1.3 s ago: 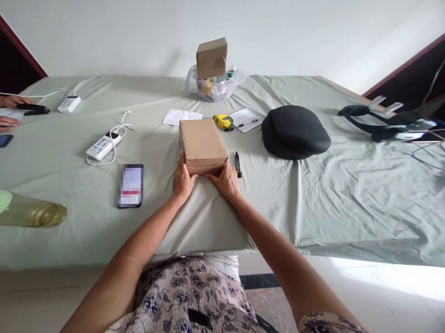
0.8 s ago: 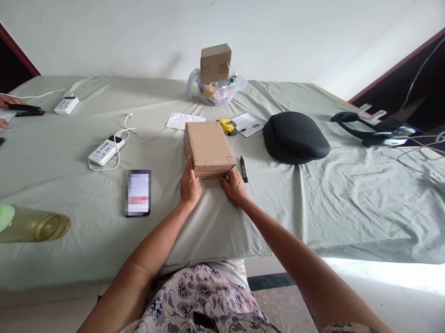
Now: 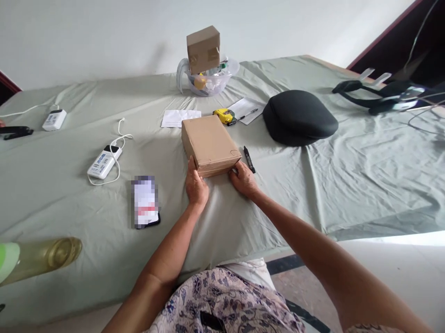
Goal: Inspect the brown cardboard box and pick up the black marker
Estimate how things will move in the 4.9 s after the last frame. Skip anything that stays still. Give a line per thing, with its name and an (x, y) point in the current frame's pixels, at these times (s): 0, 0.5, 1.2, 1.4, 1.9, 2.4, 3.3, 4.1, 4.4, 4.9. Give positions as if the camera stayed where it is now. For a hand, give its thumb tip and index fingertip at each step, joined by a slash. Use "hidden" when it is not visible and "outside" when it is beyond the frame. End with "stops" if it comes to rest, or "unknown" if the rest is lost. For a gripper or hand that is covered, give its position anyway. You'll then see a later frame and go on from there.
brown cardboard box with pen scribbles: (210, 145) (208, 145) (208, 145) (208, 146) (207, 147) (210, 148) (214, 153) (204, 151) (200, 146) (205, 147)
left hand: (197, 178)/(192, 158) (197, 178)/(191, 157) (196, 179)/(190, 155) (196, 178)/(191, 158) (195, 179)/(190, 161) (196, 180)/(191, 162) (215, 177)/(199, 163) (194, 171)/(184, 160) (198, 172)/(187, 168) (203, 175)/(188, 164)
right hand: (230, 173)/(232, 170) (230, 173)/(232, 171) (228, 172)/(229, 169) (228, 173)/(228, 169) (229, 173)/(227, 166) (238, 157)/(236, 150) (224, 172)/(231, 161) (227, 162)/(224, 159) (221, 171)/(221, 168) (214, 174)/(225, 169)

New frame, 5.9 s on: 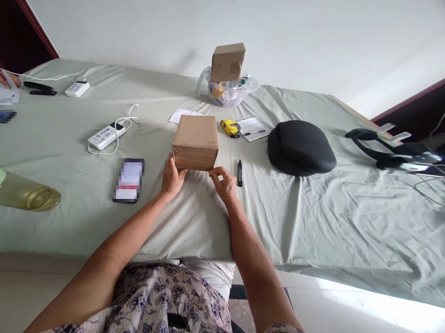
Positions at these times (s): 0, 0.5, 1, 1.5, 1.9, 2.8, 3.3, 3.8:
brown cardboard box with pen scribbles: (195, 143) (201, 147) (201, 148) (212, 152) (209, 155) (205, 153) (211, 150) (212, 148)
left hand: (186, 168)/(175, 155) (177, 167)/(172, 153) (190, 168)/(175, 147) (201, 181)/(199, 163) (194, 174)/(190, 158) (176, 160)/(173, 149) (181, 164)/(177, 153) (181, 165)/(177, 153)
right hand: (208, 172)/(209, 177) (232, 164)/(228, 165) (194, 182)/(188, 178) (194, 178)/(201, 167) (225, 164)/(234, 157) unknown

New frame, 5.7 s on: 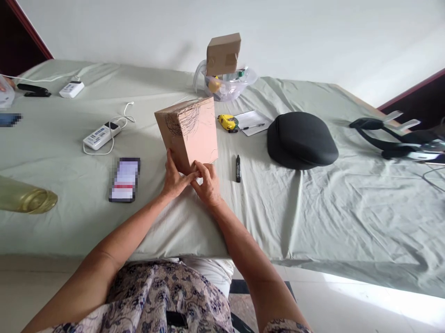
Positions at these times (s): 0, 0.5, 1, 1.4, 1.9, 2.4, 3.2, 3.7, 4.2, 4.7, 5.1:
brown cardboard box with pen scribbles: (189, 135) (192, 134) (193, 133) (195, 136) (198, 136) (201, 140) (201, 145) (197, 150) (196, 150) (190, 145) (193, 143)
right hand: (191, 176)/(193, 161) (200, 171)/(206, 157) (209, 166)/(214, 161) (196, 177)/(204, 175) (189, 179)/(193, 174) (189, 179)/(193, 177) (232, 157)/(230, 159) (219, 160)/(225, 167) (214, 161)/(225, 169) (219, 160)/(219, 157) (224, 159)/(219, 160)

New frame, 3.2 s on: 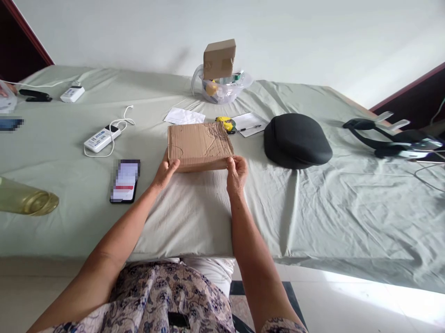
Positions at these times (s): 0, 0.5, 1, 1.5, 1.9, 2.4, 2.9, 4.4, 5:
brown cardboard box with pen scribbles: (200, 146) (196, 151) (194, 151) (189, 147) (192, 145) (195, 142) (198, 149) (197, 145) (199, 149)
left hand: (178, 160)/(179, 150) (182, 162)/(169, 151) (182, 161)/(169, 151) (172, 156)/(165, 153) (171, 156)/(165, 149) (182, 162)/(162, 142) (192, 171)/(168, 149) (173, 161)/(163, 148) (167, 159)/(168, 153)
right hand: (229, 157)/(228, 159) (217, 161)/(223, 168) (213, 162)/(223, 170) (218, 160)/(217, 158) (222, 160)/(217, 160) (223, 159)/(221, 155) (197, 168)/(225, 156) (231, 162)/(227, 162) (229, 160)/(225, 161)

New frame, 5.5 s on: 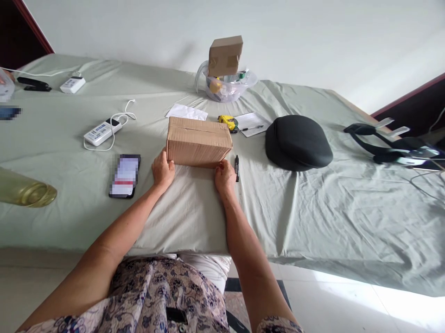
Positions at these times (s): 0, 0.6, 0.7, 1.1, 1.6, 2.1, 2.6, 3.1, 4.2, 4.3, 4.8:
brown cardboard box with pen scribbles: (199, 142) (199, 143) (200, 143) (190, 142) (190, 144) (193, 144) (198, 145) (203, 147) (189, 139) (188, 140) (192, 149)
left hand: (171, 161)/(169, 153) (186, 165)/(163, 144) (185, 165)/(163, 145) (175, 162)/(159, 144) (177, 159)/(168, 144) (193, 173)/(182, 147) (200, 179)/(192, 157) (193, 173)/(189, 153) (170, 157)/(164, 140) (166, 154)/(159, 139) (156, 147)/(159, 139)
right hand: (218, 167)/(217, 165) (198, 168)/(225, 154) (200, 168)/(225, 155) (206, 167)/(210, 164) (186, 179)/(187, 181) (213, 169)/(227, 155) (205, 174)/(216, 162) (228, 163)/(227, 159) (207, 163)/(207, 159) (204, 165)/(205, 161) (218, 160)/(230, 150)

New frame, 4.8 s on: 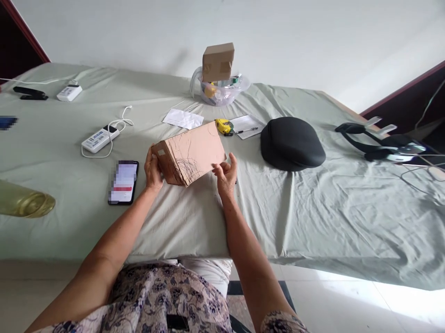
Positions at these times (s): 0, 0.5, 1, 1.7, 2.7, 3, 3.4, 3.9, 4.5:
brown cardboard box with pen scribbles: (189, 154) (195, 156) (196, 153) (190, 150) (196, 146) (196, 145) (200, 151) (198, 152) (193, 147)
left hand: (154, 153)/(156, 145) (163, 156)/(162, 150) (177, 166)/(168, 144) (168, 158)/(168, 150) (183, 167)/(167, 152) (182, 166)/(163, 150) (187, 170)/(168, 150) (187, 168)/(168, 151) (165, 159)/(161, 155)
right hand: (215, 164)/(227, 154) (227, 162)/(225, 170) (227, 162)/(225, 168) (218, 164)/(213, 158) (224, 162)/(217, 159) (216, 165)/(218, 158) (200, 169)/(219, 163) (200, 167)/(218, 165) (221, 164)/(216, 167)

